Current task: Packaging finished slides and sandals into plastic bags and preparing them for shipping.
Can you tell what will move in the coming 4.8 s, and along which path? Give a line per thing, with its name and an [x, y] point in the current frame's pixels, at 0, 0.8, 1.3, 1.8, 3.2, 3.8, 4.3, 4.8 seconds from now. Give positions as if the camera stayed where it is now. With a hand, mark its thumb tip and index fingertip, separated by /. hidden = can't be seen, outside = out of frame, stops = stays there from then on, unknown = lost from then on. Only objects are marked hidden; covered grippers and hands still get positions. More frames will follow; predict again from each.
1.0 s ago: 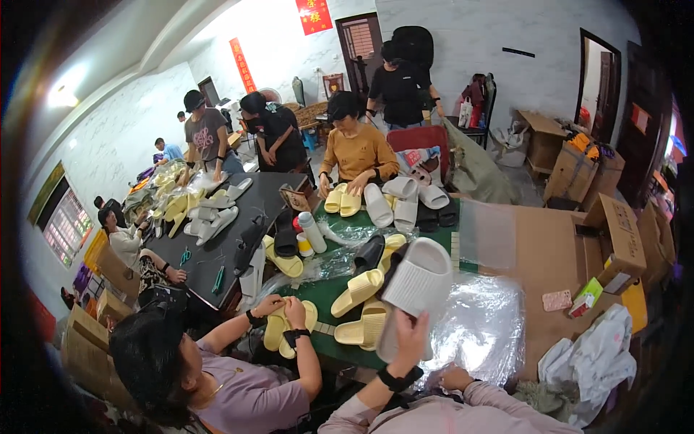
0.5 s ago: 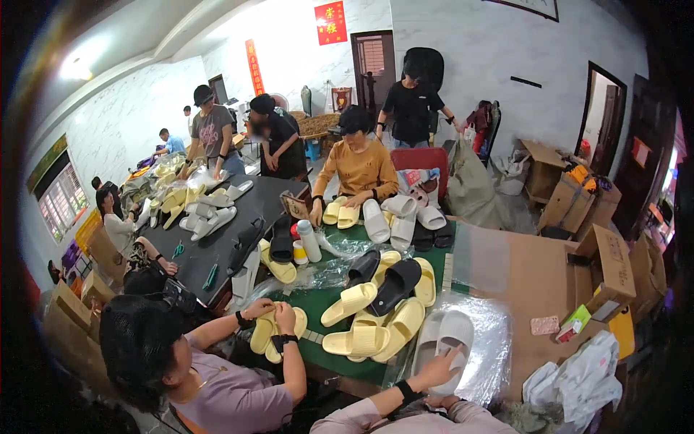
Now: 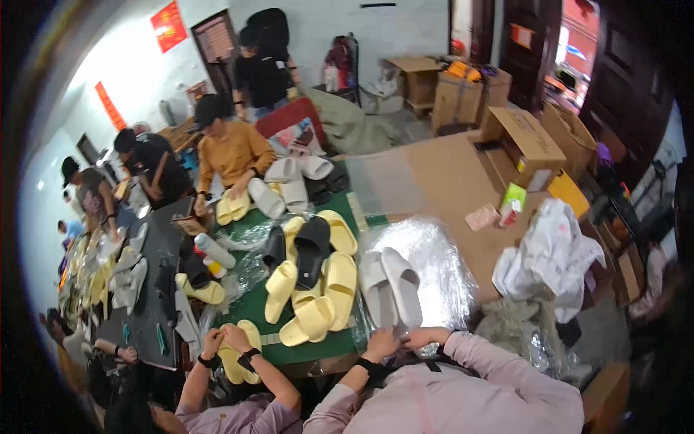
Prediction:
pair of light grey slides: [389, 289] [402, 287] [413, 292] [436, 282] [442, 334] [447, 340] [466, 304] [462, 288]
left hand: [398, 339]/[392, 328] [392, 342]/[391, 331] [400, 356]/[404, 335] [410, 350]/[411, 331] [422, 295]/[424, 289] [416, 270]/[417, 262] [419, 279]/[420, 270] [440, 298]/[447, 281]
right hand: [401, 348]/[401, 344] [431, 294]/[437, 288] [408, 304]/[406, 298] [443, 286]/[441, 286] [467, 336]/[458, 336] [471, 339]/[462, 339] [473, 301]/[466, 297] [456, 299]/[458, 294]

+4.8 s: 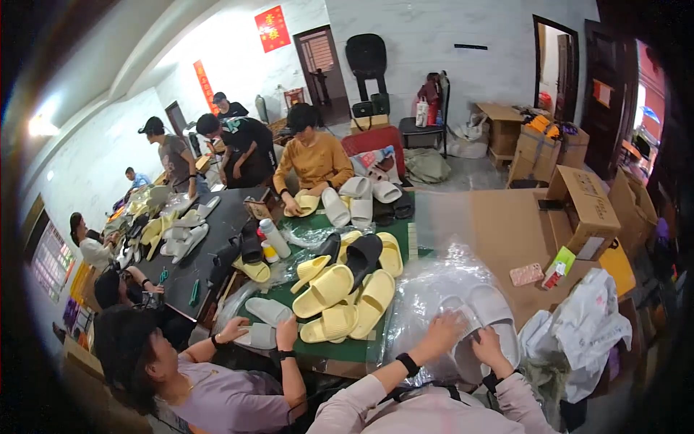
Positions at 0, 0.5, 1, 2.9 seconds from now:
pair of light grey slides: [479, 331] [481, 314] [479, 306] hidden
clear plastic bag: [445, 309] [441, 313] [443, 315] [425, 324]
left hand: [455, 333]/[466, 319] [462, 350]/[478, 336] [467, 358]/[484, 345] [452, 324]/[457, 311]
right hand: [471, 340]/[475, 337] [467, 332]/[475, 320] [468, 322]/[474, 310] [474, 321]/[471, 327]

